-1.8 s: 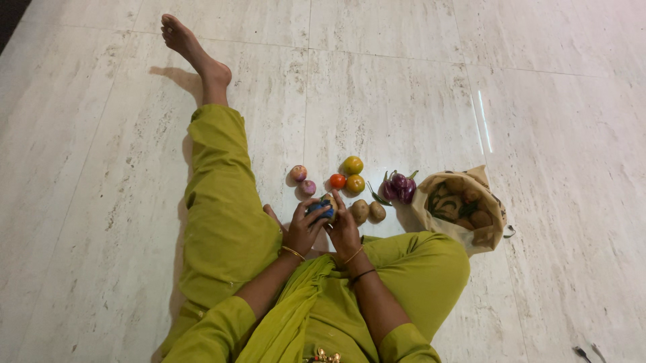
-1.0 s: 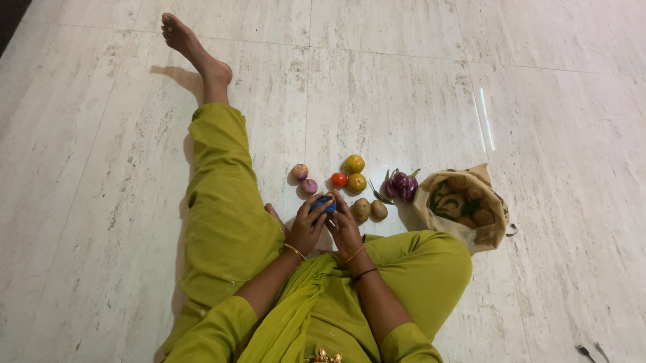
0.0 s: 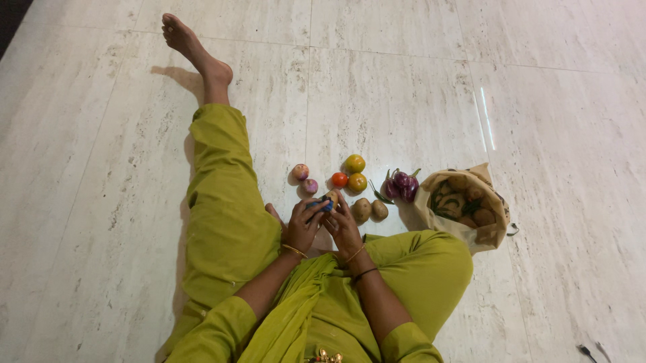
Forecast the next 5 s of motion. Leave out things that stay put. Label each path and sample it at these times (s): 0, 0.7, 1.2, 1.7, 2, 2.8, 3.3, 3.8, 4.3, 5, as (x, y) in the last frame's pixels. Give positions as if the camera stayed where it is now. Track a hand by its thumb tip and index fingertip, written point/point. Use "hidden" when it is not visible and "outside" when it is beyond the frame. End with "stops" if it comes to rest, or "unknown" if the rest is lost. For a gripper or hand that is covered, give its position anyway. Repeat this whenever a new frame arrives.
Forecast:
blue cloth: (322, 206) (333, 219) (308, 203) (335, 220) (321, 203) (339, 218) (319, 208) (334, 215) (332, 208) (316, 202)
brown potato: (331, 200) (341, 203) (319, 214) (337, 206) (327, 213) (337, 203) (327, 213) (336, 202) (336, 203) (326, 213)
left hand: (323, 215)/(326, 201) (336, 227)/(339, 212) (310, 208)/(310, 195) (332, 228)/(339, 215) (318, 214)/(322, 199) (334, 228)/(341, 217) (319, 216)/(322, 202) (335, 227)/(343, 218) (329, 219)/(332, 208) (317, 211)/(316, 200)
right hand: (333, 210)/(336, 192) (344, 205)/(344, 190) (320, 218)/(323, 198) (346, 206)/(340, 193) (336, 214)/(330, 196) (345, 208)/(342, 190) (336, 215)/(331, 195) (347, 208)/(340, 192) (344, 212)/(335, 192) (336, 214)/(326, 199)

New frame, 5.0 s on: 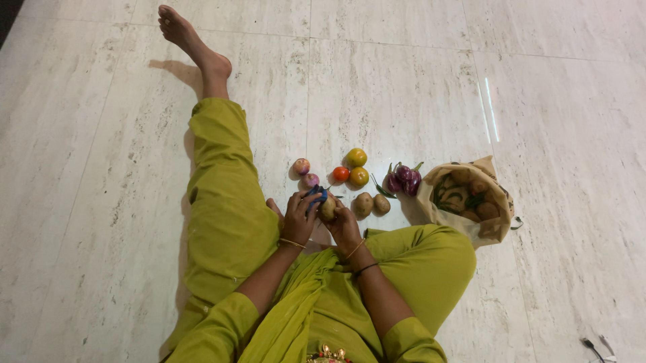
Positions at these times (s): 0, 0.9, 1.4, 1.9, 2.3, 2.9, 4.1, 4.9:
blue cloth: (317, 196) (315, 197) (336, 210) (325, 198) (340, 210) (329, 203) (330, 203) (336, 211)
brown potato: (327, 207) (329, 207) (340, 201) (333, 209) (342, 202) (333, 216) (342, 213) (341, 209)
left hand: (317, 205)/(317, 194) (317, 204)/(317, 194) (335, 221)/(340, 210) (325, 210)/(327, 198) (336, 224)/(342, 215) (327, 216)/(333, 206) (327, 213)/(331, 204) (333, 219)/(336, 209)
right hand: (337, 208)/(327, 193) (338, 207)/(332, 188) (350, 203)/(341, 187) (337, 202)/(333, 188) (360, 195)/(346, 185) (348, 198)/(334, 190) (348, 197)/(343, 187) (345, 196)/(329, 194)

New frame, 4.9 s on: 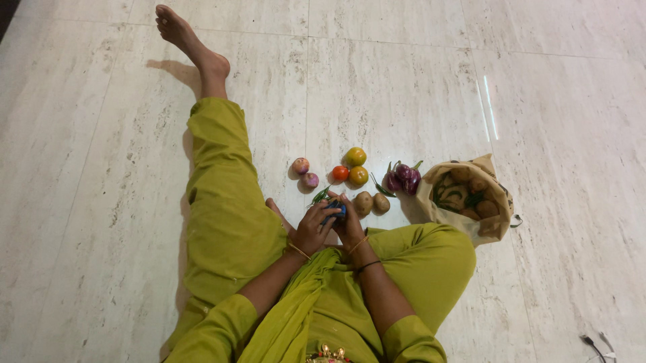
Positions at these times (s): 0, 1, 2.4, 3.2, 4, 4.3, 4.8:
blue cloth: (336, 211) (320, 212) (321, 215) (345, 202) (466, 193) hidden hidden
brown potato: (341, 209) hidden (399, 207) stops
left hand: (334, 219)/(336, 209) (323, 212)/(322, 204) (324, 213)/(324, 205) (348, 202)/(344, 189) (371, 204)/(378, 197) (375, 201)/(380, 192) (383, 208)/(374, 190)
right hand: (345, 196)/(330, 194) (391, 208)/(402, 196) (358, 341)/(334, 320) (352, 211)/(358, 183) (464, 191)/(474, 180) (454, 180)/(464, 177) (460, 180)/(464, 186)

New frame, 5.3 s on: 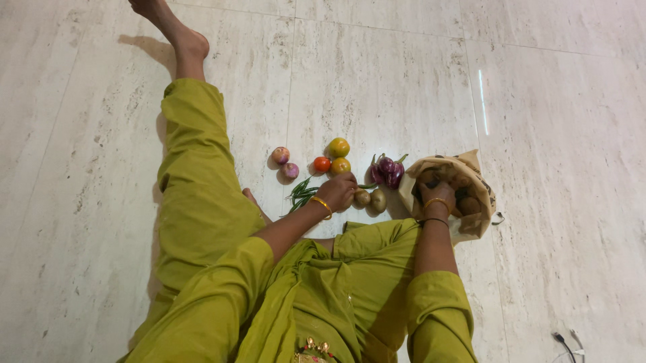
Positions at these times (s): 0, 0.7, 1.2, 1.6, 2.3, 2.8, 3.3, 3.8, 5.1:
blue cloth: hidden (349, 193) (308, 206) hidden hidden (316, 199) (320, 199) (313, 199) (303, 202)
long green chili: (365, 187) (308, 199) (297, 205) (293, 207) (297, 204) (300, 203) (304, 203) (303, 201) hidden
left hand: (354, 192)/(356, 191) (301, 204)/(304, 195) (302, 208)/(302, 200) (303, 211)/(298, 204) (303, 208)/(300, 204) (292, 201)/(294, 200) (299, 203)/(297, 202) (300, 205)/(299, 201) (303, 209)/(304, 207)
right hand: (416, 184)/(436, 183) (333, 189)/(343, 176) (301, 209)/(299, 191) (304, 209)/(294, 195) (305, 211)/(292, 195) (310, 202)/(308, 179) (314, 200)/(312, 182) (315, 204)/(312, 177) (301, 210)/(297, 195)

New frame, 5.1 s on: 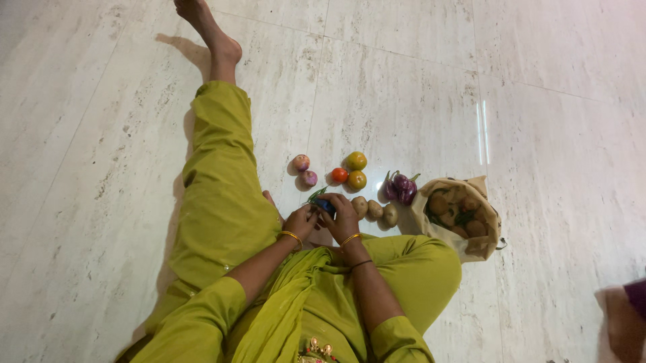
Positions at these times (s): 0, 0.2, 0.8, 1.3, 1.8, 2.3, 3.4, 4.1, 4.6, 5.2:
right hand: (322, 212)/(320, 197) (321, 211)/(318, 198) (325, 205)/(326, 196) (327, 204)/(327, 196) (331, 203)/(332, 194) (327, 206)/(328, 196) (328, 201)/(333, 190) (328, 203)/(328, 191) (326, 204)/(328, 193) (322, 208)/(324, 196)

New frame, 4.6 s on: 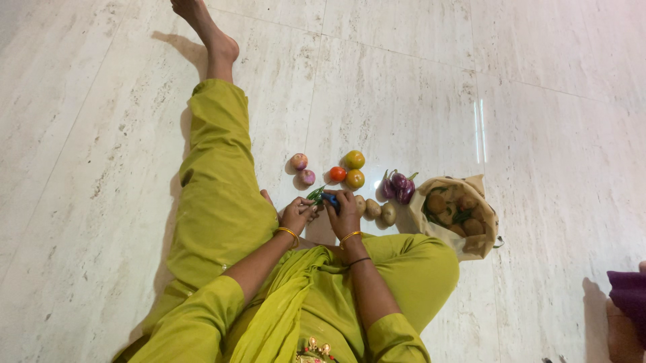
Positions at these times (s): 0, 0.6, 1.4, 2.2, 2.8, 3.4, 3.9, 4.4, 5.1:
right hand: (325, 202)/(327, 191) (321, 206)/(323, 194) (325, 203)/(328, 193) (327, 202)/(330, 192) (326, 203)/(329, 193) (326, 203)/(329, 194) (319, 206)/(322, 196) (318, 205)/(321, 196) (316, 210)/(319, 199)

